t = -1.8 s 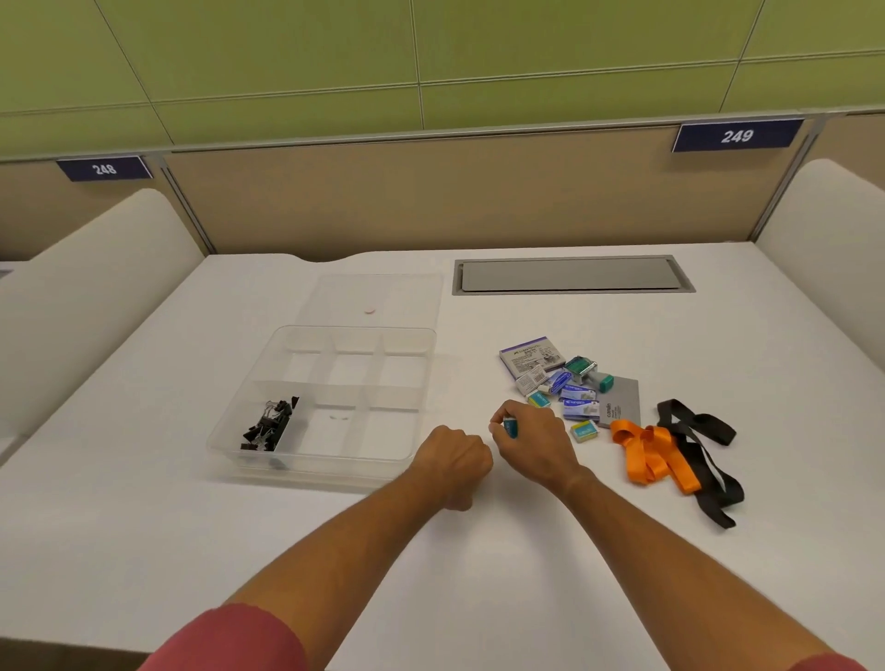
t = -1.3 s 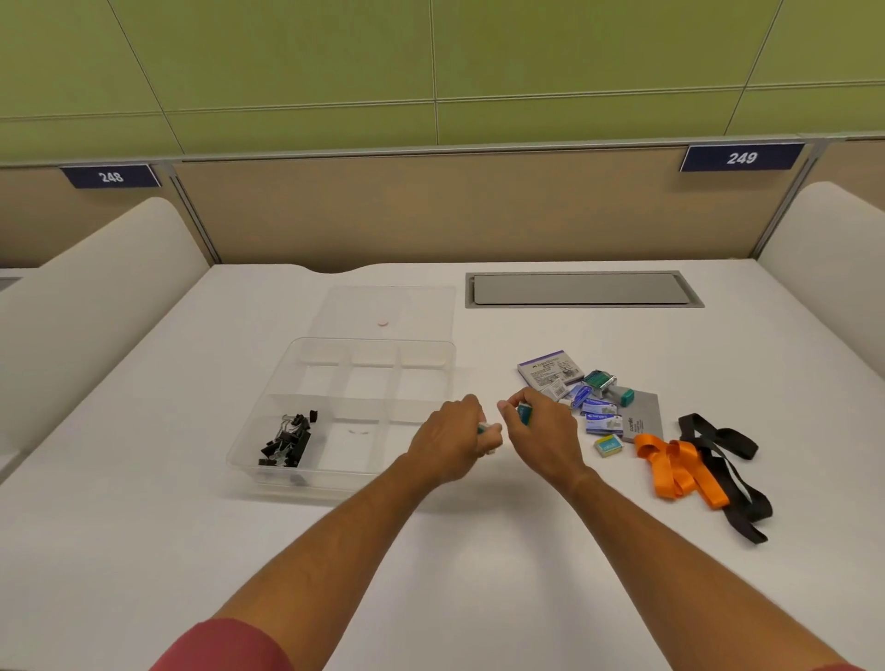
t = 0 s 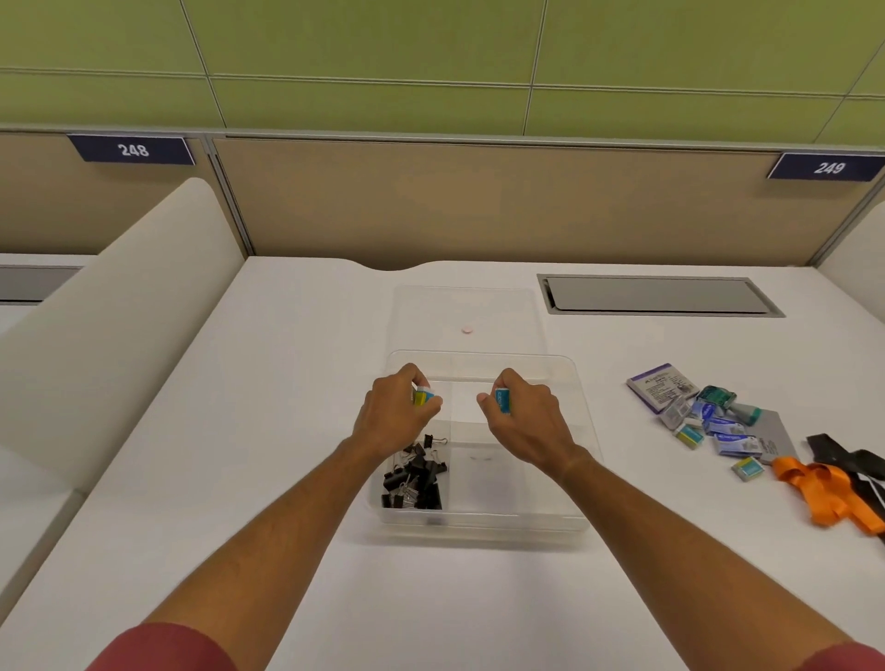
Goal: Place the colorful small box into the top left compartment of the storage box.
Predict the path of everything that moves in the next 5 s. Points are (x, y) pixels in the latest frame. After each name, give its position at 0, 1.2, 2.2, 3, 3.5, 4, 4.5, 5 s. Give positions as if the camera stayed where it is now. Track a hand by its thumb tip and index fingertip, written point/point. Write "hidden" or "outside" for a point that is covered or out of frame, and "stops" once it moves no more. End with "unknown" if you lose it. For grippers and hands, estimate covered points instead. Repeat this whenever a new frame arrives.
small yellow-teal boxes: (502, 400) (486, 381) (472, 380) (417, 396) (417, 393) (413, 399) (417, 399) (431, 392)
left hand: (438, 397)/(423, 392) (437, 387)/(428, 379) (428, 398)/(429, 365) (389, 369)/(376, 346) (381, 368)/(373, 349) (383, 368)/(371, 347) (381, 367)/(366, 339) (424, 375)/(403, 330)
right hand: (481, 392)/(496, 395) (468, 376)/(477, 371) (453, 377)/(461, 367) (411, 409)/(414, 395) (417, 402)/(406, 384) (410, 385)/(400, 382) (423, 408)/(399, 374) (444, 398)/(456, 348)

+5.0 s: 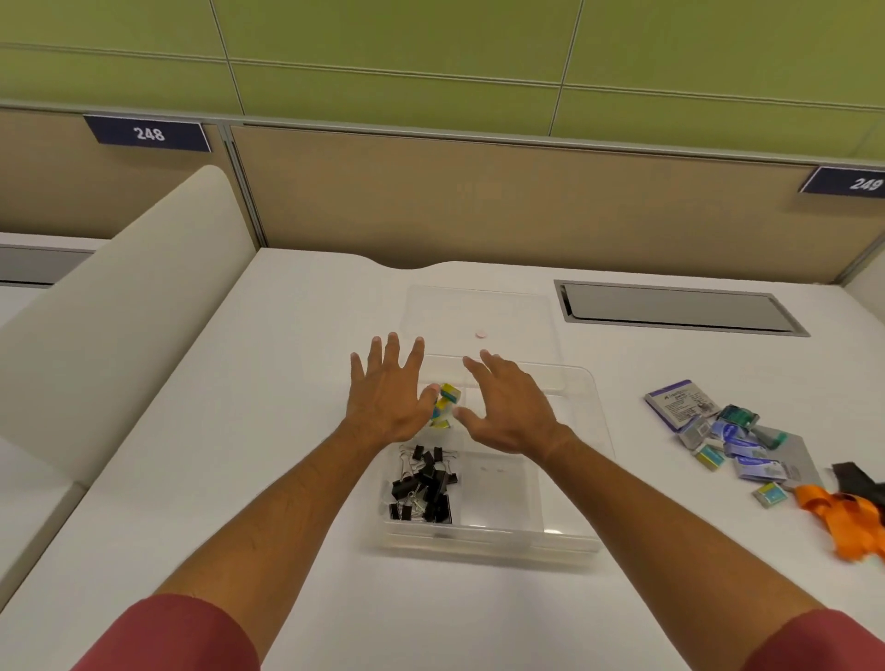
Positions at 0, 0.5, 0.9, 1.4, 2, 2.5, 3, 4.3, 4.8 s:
small yellow-teal box: (709, 457) (709, 457) (709, 457) (709, 457) (709, 457) (694, 451) (678, 445) (445, 401) (435, 406)
small yellow-teal box: (770, 494) (770, 494) (770, 494) (772, 495) (774, 497) (780, 489) (715, 450) (531, 403) (471, 391)
left hand: (439, 382)/(419, 334) (548, 429)/(534, 370) (662, 472)/(646, 407) (720, 498)/(696, 438) (731, 488)/(714, 442) (722, 485)/(712, 459) (681, 446)/(669, 430) (448, 412)/(449, 392) (426, 388)/(414, 344)
right hand: (459, 406)/(473, 355) (565, 450)/(600, 395) (674, 484)/(714, 437) (745, 500)/(777, 464) (775, 494)/(777, 465) (785, 484)/(779, 459) (710, 451)/(702, 434) (521, 402)/(520, 386) (458, 403)/(457, 376)

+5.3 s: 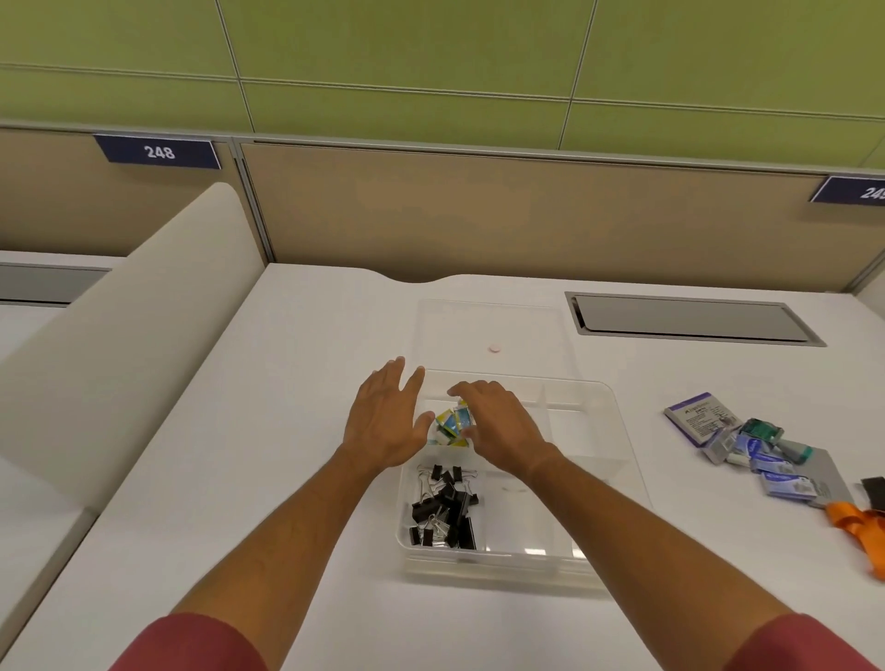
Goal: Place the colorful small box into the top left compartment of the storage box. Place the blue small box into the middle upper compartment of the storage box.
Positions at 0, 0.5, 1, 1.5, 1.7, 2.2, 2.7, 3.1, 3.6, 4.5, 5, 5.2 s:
small blue-white boxes: (743, 447) (743, 447) (743, 447) (743, 447) (743, 447) (743, 447) (743, 447) (743, 447) (743, 447) (762, 454) (775, 454) (777, 445)
small blue-white boxes: (785, 481) (785, 481) (785, 481) (785, 481) (785, 481) (785, 481) (786, 491) (826, 481) (785, 470) (830, 481) (815, 472) (796, 457)
left hand: (431, 407)/(417, 360) (467, 418)/(447, 357) (562, 441)/(541, 376) (698, 472)/(672, 401) (729, 482)/(702, 411) (744, 488)/(715, 422) (744, 478)/(718, 418) (730, 467)/(729, 422) (707, 451)/(703, 431) (763, 471)/(723, 435) (768, 464)/(722, 431) (767, 450)/(725, 412)
right hand: (463, 431)/(452, 390) (500, 435)/(513, 384) (590, 455)/(621, 403) (703, 479)/(735, 433) (736, 487)/(766, 443) (778, 494)/(777, 465) (778, 490)/(772, 471) (823, 474)/(821, 477) (783, 473)/(782, 449) (822, 481)/(817, 460) (798, 461)/(791, 445) (778, 451)/(769, 432)

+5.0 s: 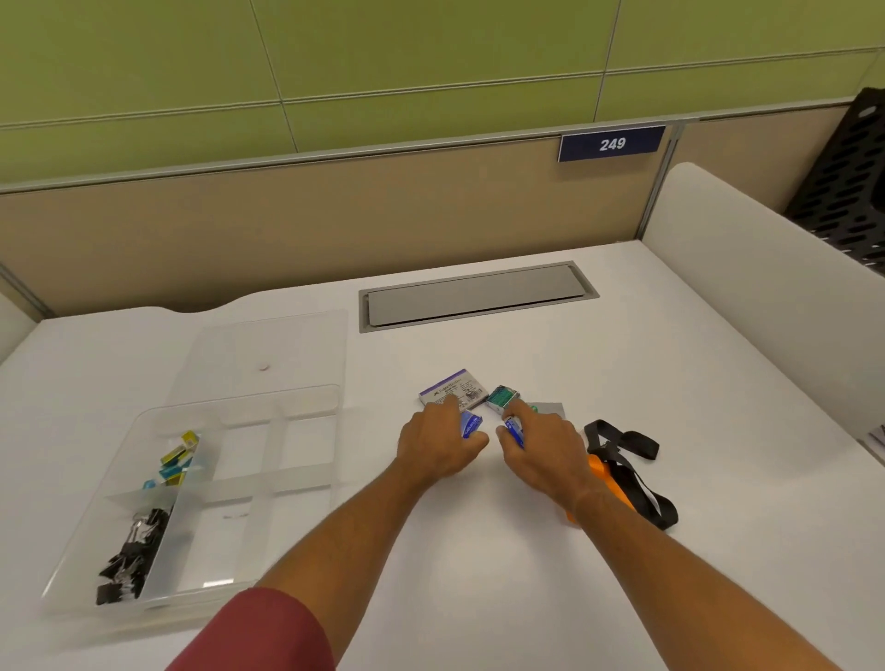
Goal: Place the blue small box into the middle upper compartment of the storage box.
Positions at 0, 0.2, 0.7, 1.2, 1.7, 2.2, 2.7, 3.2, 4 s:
small blue-white boxes: (470, 423) (445, 417) (310, 418) (229, 429) (267, 444) (254, 448) (238, 458) stops
small blue-white boxes: (514, 432) (490, 422) (372, 419) (288, 426) (300, 432) (280, 423) (237, 411) (227, 437) hidden
left hand: (485, 432)/(455, 407) (463, 421)/(438, 390) (318, 421)/(307, 405) (231, 435)/(224, 409) (270, 452)/(259, 430) (256, 443)/(257, 408) (202, 430)/(195, 387) (196, 433)/(184, 385) (238, 442)/(216, 378)
right hand: (498, 424)/(504, 408) (474, 420)/(476, 401) (358, 417)/(360, 406) (280, 427)/(282, 416) (287, 429)/(288, 417) (264, 423)/(273, 407) (219, 421)/(225, 410) (214, 457)/(214, 433) (262, 451)/(293, 395)

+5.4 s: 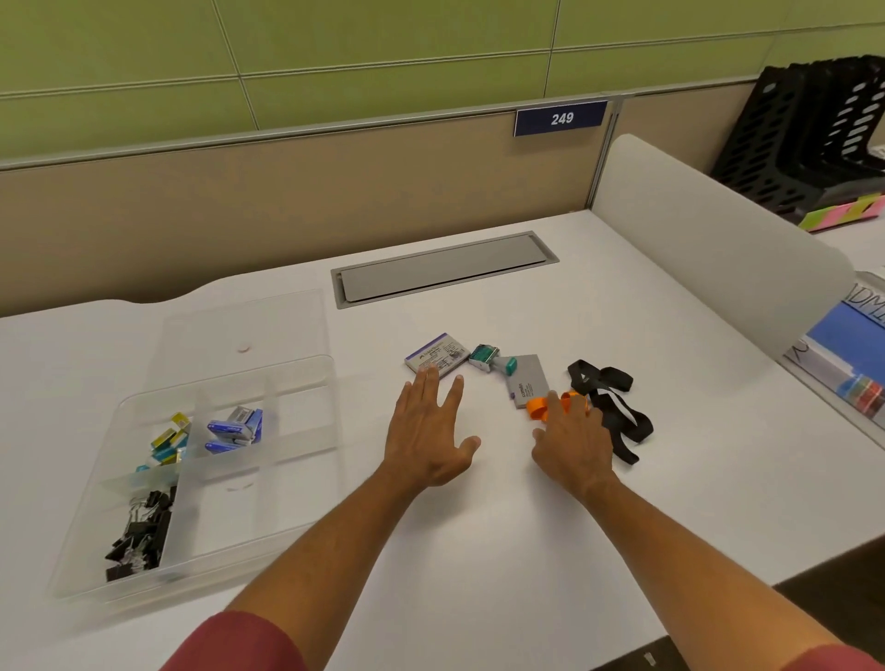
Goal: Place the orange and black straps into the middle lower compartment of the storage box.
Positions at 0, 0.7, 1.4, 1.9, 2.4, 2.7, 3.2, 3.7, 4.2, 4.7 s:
orange strap: (546, 405) (543, 409) (624, 324) (653, 326) (617, 325) (570, 322) (403, 344) (261, 381) (239, 421) (214, 443)
black strap: (611, 404) (611, 404) (611, 404) (607, 420) (589, 425) (547, 405) (383, 409) (226, 441) (253, 490) (236, 499)
left hand: (479, 433)/(457, 371) (521, 426)/(496, 367) (586, 412)/(565, 357) (620, 422)/(610, 395) (581, 408)/(586, 400) (531, 402)/(539, 384) (360, 423)/(356, 377) (175, 469)/(187, 428) (204, 499)/(217, 475) (200, 511)/(202, 460)
right hand: (538, 431)/(556, 394) (563, 415)/(562, 414) (623, 317)/(624, 318) (651, 317)/(654, 320) (615, 319)/(622, 320) (563, 316)/(568, 318) (397, 335)/(404, 331) (252, 375)/(269, 373) (230, 414)/(250, 409) (206, 439)/(220, 436)

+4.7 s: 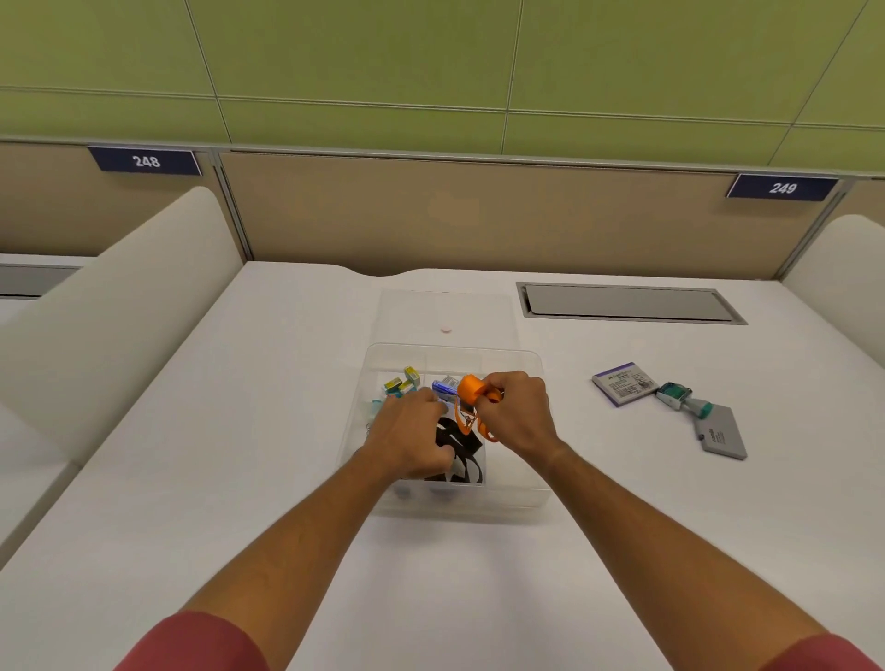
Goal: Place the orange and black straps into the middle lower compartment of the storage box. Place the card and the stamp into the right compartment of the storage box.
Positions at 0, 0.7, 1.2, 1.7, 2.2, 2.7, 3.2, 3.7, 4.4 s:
orange strap: (473, 396) (433, 441) (443, 440) (462, 442) stops
black strap: (458, 450) (441, 474) stops
flat grey card pack: (720, 432) (720, 432) (720, 432) (720, 432) (720, 432) (720, 432) (720, 415) (745, 414) (743, 380)
left hand: (449, 447)/(446, 408) (404, 454)/(381, 392) (410, 452)/(384, 388) (487, 443)/(464, 370) (595, 430)/(569, 363) (655, 432)/(625, 372) (654, 424)/(618, 374) (632, 390)/(612, 365) (629, 392)/(617, 386)
right hand: (470, 390)/(473, 392) (443, 450)/(443, 439) (447, 450)/(448, 404) (509, 440)/(539, 380) (611, 432)/(643, 386) (691, 429)/(737, 401) (697, 429)/(740, 415) (736, 429)/(763, 420) (746, 379)/(758, 358)

